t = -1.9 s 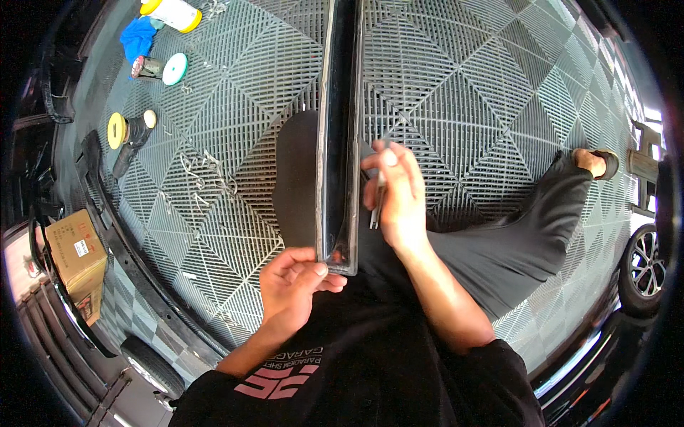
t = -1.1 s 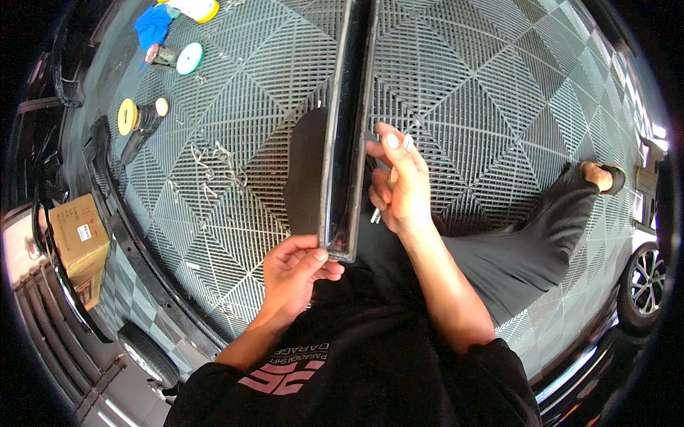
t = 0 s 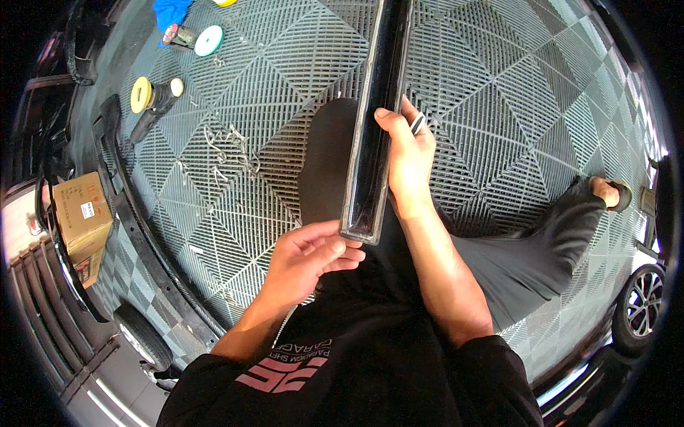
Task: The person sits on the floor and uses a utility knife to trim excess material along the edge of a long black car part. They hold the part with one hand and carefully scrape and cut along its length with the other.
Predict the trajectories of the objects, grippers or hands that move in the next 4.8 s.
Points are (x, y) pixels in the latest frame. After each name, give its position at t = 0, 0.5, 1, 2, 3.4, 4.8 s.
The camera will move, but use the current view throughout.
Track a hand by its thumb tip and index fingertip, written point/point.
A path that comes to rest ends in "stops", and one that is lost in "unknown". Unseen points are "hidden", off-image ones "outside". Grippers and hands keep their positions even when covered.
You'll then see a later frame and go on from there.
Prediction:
long black car trim: (382, 91) (378, 85) (372, 85) (368, 91) stops
utility knife: (417, 124) (409, 124) (401, 126) (399, 120) (393, 121) (393, 121)
left hand: (336, 238)/(349, 224) (332, 227)/(342, 225) (332, 217)/(336, 226) (332, 211)/(335, 218) (330, 185)/(328, 211) (328, 201)/(324, 201)
right hand: (381, 110)/(387, 91) (377, 110)/(388, 95) (371, 111)/(384, 97) (370, 110)/(380, 97) (366, 111)/(380, 96) (366, 117)/(382, 99)

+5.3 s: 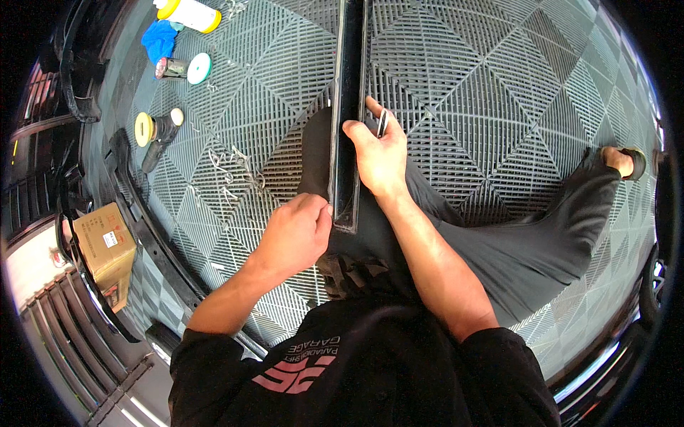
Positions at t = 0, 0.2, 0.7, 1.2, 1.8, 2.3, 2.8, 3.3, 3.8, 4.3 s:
long black car trim: (348, 91) (351, 90) (350, 93) (349, 91) (355, 88) (350, 90) (348, 88) (347, 87) (347, 81) (349, 75)
thin strip of excess film: hidden hidden (327, 207) hidden hidden hidden hidden (301, 149) (279, 159) hidden
left hand: (329, 210)/(322, 209) (329, 211)/(320, 212) (317, 211)/(312, 212) (333, 210)/(323, 208) (287, 164)/(286, 161) (336, 197)/(328, 198) (324, 202)/(314, 199) (268, 133)/(273, 147) (223, 125)/(212, 148) (338, 151)/(321, 148)

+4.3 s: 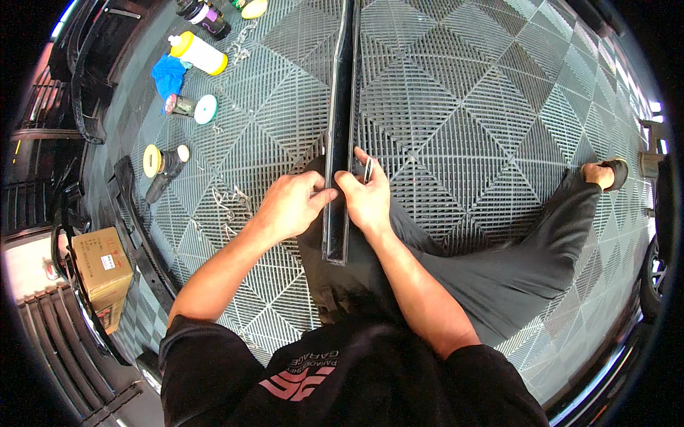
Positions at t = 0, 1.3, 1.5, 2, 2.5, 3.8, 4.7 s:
long black car trim: (341, 126) (341, 118) (335, 110) (344, 102) (344, 89) (350, 69) (348, 69)
utility knife: (368, 170) (367, 174) (362, 172) (370, 173) (369, 176) (373, 183) (373, 185)
thin strip of excess film: hidden (265, 86) (291, 103) (319, 75) (319, 50) hidden hidden
left hand: (331, 194)/(317, 191) (197, 67)/(202, 70) (250, 66)/(252, 73) (306, 63)/(294, 64) (310, 21)/(289, 23) (341, 12)/(332, 14) outside

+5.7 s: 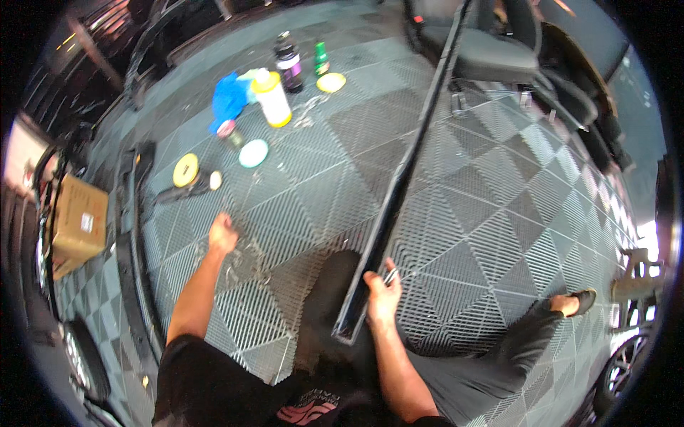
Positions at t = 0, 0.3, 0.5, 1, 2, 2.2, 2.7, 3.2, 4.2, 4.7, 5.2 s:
long black car trim: (403, 179) (417, 168) (430, 171) (478, 190) (475, 238) (467, 240) (466, 230) (450, 213) (456, 202) stops
utility knife: (390, 278) (399, 281) (421, 285) (487, 323) (542, 308) (505, 266) (486, 315) (486, 315) (480, 184) (469, 170) (465, 166)
left hand: (229, 231)/(228, 225) (238, 242)/(238, 241) (238, 236)/(236, 235) (391, 143)/(389, 150) (466, 278)/(475, 281) (450, 336)/(455, 319) (408, 227)/(442, 229) (436, 170)/(454, 178) (437, 177)/(460, 188) (440, 170)/(465, 180) (438, 172)/(464, 179)
right hand: (369, 273)/(383, 258) (378, 274)/(391, 261) (399, 282)/(407, 267) (473, 332)/(471, 315) (520, 305)/(526, 292) (482, 265)/(498, 247) (463, 304)/(464, 296) (469, 322)/(479, 310) (483, 196)/(482, 209) (478, 190)/(479, 175) (475, 183)/(475, 168)

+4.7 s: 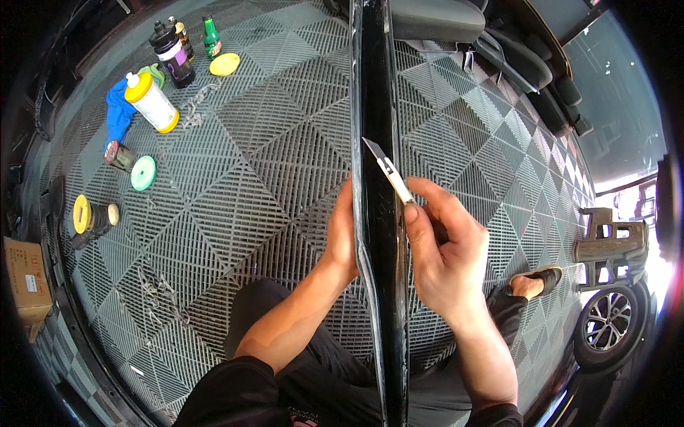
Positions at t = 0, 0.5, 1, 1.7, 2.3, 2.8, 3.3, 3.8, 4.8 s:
utility knife: (397, 181) (389, 178) (385, 179) (390, 190) (394, 184) (391, 194) (393, 205) (392, 220) (391, 249)
left hand: (352, 177)/(392, 186) (349, 180)/(392, 184) (351, 178)/(400, 188) (354, 179)/(400, 193) (357, 185)/(396, 186) (353, 180)/(403, 193) (365, 188)/(394, 197) (354, 186)/(390, 204) (349, 183)/(391, 193)
right hand: (413, 214)/(414, 188) (407, 205)/(407, 179) (407, 209)/(404, 187) (413, 216)/(409, 193) (409, 217)/(409, 191) (407, 226)/(405, 200) (410, 237)/(409, 209) (406, 251)/(406, 224) (405, 279)/(405, 252)

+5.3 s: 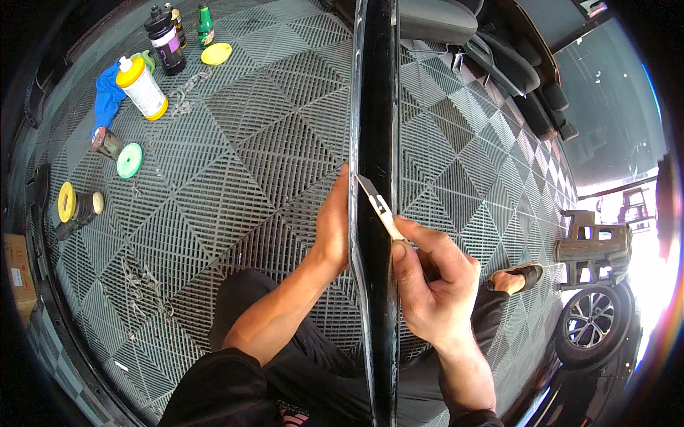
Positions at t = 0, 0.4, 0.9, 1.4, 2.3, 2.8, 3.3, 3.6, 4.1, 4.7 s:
long black car trim: (372, 213) (373, 214) (374, 216) (374, 219) (377, 215) (377, 223) (371, 223) (371, 222) (374, 227) (379, 225)
utility knife: (386, 217) (384, 209) (383, 212) (383, 225) (382, 239) (381, 256) (375, 278) (392, 232) (382, 236) (379, 252)
left hand: (341, 173)/(374, 190) (341, 176)/(370, 186) (340, 173)/(374, 193) (340, 173)/(377, 196) (342, 172)/(382, 181) (344, 170)/(383, 176) (340, 172)/(378, 176) (340, 179)/(380, 198) (341, 173)/(379, 178) (344, 172)/(383, 171)
right hand: (400, 249)/(402, 225) (397, 242)/(398, 218) (397, 247)/(397, 220) (399, 257)/(397, 229) (397, 272)/(396, 245) (399, 289)/(396, 268) (396, 308)/(395, 286) (410, 273)/(412, 246) (395, 272)/(398, 247) (395, 285)/(394, 264)

